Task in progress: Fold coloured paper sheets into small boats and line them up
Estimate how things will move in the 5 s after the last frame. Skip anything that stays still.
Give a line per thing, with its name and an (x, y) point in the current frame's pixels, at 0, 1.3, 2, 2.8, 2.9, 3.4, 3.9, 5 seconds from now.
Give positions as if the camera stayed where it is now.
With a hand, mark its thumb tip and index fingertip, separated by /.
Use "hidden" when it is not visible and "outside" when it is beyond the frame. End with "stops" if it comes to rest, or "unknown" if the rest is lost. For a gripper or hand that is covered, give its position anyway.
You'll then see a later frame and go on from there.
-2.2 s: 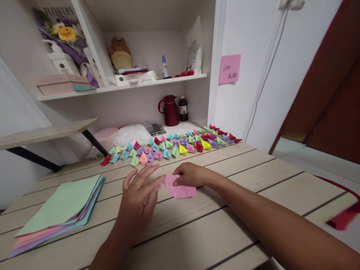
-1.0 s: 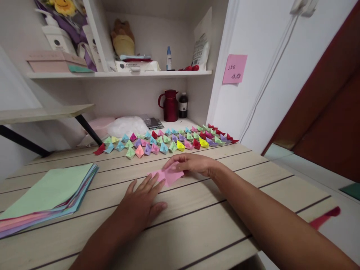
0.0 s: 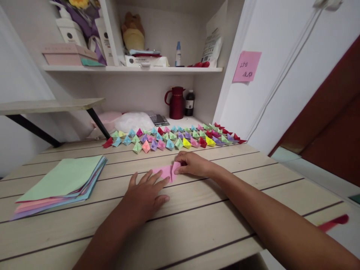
pink origami paper: (168, 173) (166, 173) (173, 168) (176, 154) (176, 155) (184, 160) (179, 158) (172, 165)
left hand: (166, 196)/(169, 180) (163, 194)/(171, 187) (153, 161)/(154, 163) (172, 151)/(171, 157) (171, 151)/(169, 158) (179, 154)/(177, 163) (175, 150)/(176, 152) (169, 150)/(173, 153)
right hand: (175, 173)/(179, 171) (167, 178)/(167, 166) (171, 164)/(178, 159) (179, 148)/(183, 148) (179, 148)/(182, 147) (177, 149)/(180, 148) (190, 131)/(183, 143) (176, 148)/(174, 154)

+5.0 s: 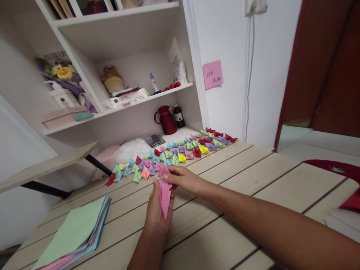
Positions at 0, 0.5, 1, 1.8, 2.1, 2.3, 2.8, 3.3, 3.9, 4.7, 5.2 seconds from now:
pink origami paper: (165, 193) (161, 191) (165, 191) (164, 190) (161, 190) (162, 189) (169, 190) (173, 204) (171, 210) (172, 214) (172, 214)
left hand: (160, 178)/(165, 179) (160, 178)/(166, 178) (158, 177)/(167, 177) (157, 178)/(164, 177) (161, 180)/(163, 173) (157, 177)/(163, 173) (161, 177)/(166, 176) (161, 188)/(163, 186) (144, 217)/(157, 196) (149, 225)/(168, 210) (145, 227)/(167, 209)
right hand: (162, 177)/(164, 181) (162, 180)/(162, 180) (163, 186)/(157, 175) (167, 185)/(160, 173) (166, 191)/(157, 169) (167, 191)/(157, 170) (169, 191)/(164, 179) (172, 199)/(172, 193) (175, 202)/(172, 199) (184, 215)/(167, 212) (177, 209)/(170, 207)

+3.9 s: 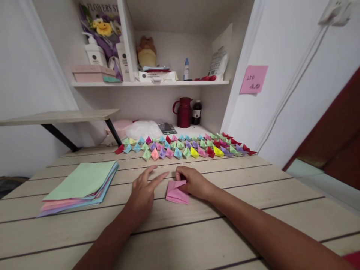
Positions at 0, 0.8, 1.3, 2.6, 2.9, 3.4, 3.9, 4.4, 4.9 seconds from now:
pink origami paper: (177, 193) (178, 196) (178, 196) (181, 187) (180, 188) (180, 194) (182, 193) (179, 183) (173, 167)
left hand: (151, 190)/(167, 175) (153, 198)/(173, 191) (149, 199)/(172, 191) (159, 200)/(178, 193) (161, 199)/(176, 194) (178, 190)/(177, 179) (177, 193)/(174, 187) (177, 181)/(174, 186) (169, 168)/(169, 168)
right hand: (182, 187)/(180, 183) (191, 200)/(176, 192) (186, 193)/(179, 189) (187, 184)/(183, 173) (179, 184)/(179, 175) (180, 188)/(180, 177) (181, 193)/(182, 185) (179, 187)/(175, 173) (174, 184)/(167, 169)

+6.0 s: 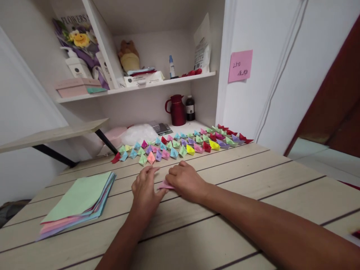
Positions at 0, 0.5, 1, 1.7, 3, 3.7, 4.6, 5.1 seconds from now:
pink origami paper: (166, 185) (170, 183) (167, 183) (170, 184) (163, 186) (161, 186) (166, 172) (164, 173)
left hand: (163, 188)/(158, 169) (165, 191)/(166, 192) (162, 185)/(159, 191) (162, 187)/(166, 182) (160, 185)/(162, 185) (160, 183)/(162, 189) (159, 171)/(166, 172) (162, 175)/(160, 175)
right hand: (169, 181)/(172, 182) (179, 188)/(176, 184) (172, 180)/(176, 180) (181, 173)/(179, 169) (164, 193)/(166, 184) (164, 187)/(165, 185) (169, 167)/(169, 173) (168, 172)/(167, 176)

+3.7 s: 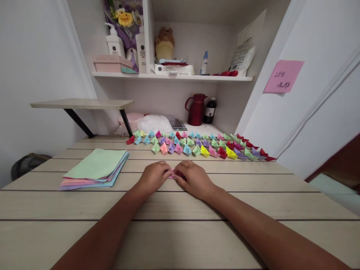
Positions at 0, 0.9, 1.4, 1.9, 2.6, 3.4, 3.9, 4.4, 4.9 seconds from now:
pink origami paper: (172, 175) (182, 163) (179, 164) (177, 168) (185, 163) (181, 168) (180, 174) stops
left hand: (172, 172)/(172, 178) (178, 160)/(181, 163) (178, 165)/(175, 164) (179, 168)/(178, 163) (186, 172)/(178, 152) (179, 164)/(171, 157) (179, 169)/(180, 172) (178, 171)/(179, 172) (174, 173)/(178, 173)
right hand: (175, 177)/(176, 175) (185, 159)/(183, 165) (184, 163)/(182, 167) (181, 173)/(181, 173) (186, 167)/(187, 167) (181, 170)/(185, 171) (183, 173)/(184, 173) (183, 173)/(184, 171) (186, 173)/(183, 170)

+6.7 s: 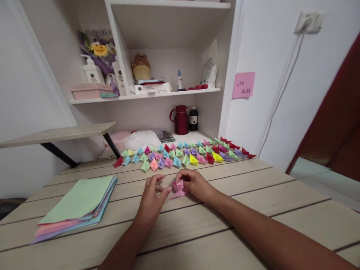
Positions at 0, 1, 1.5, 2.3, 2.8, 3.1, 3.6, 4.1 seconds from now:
pink origami paper: (178, 189) (178, 184) (175, 186) (176, 190) (179, 192) (180, 192) (177, 193) (177, 206)
left hand: (169, 186)/(166, 178) (170, 189)/(169, 193) (153, 178)/(153, 176) (169, 193)/(171, 194) (171, 192)/(176, 188) (170, 195)/(176, 179) (172, 193)/(175, 183) (167, 206)/(171, 204)
right hand: (180, 185)/(177, 185) (173, 187)/(178, 184) (179, 186)/(181, 187) (180, 189)/(179, 185) (181, 191)/(180, 182) (185, 191)/(182, 188) (180, 194)/(179, 189) (186, 208)/(180, 198)

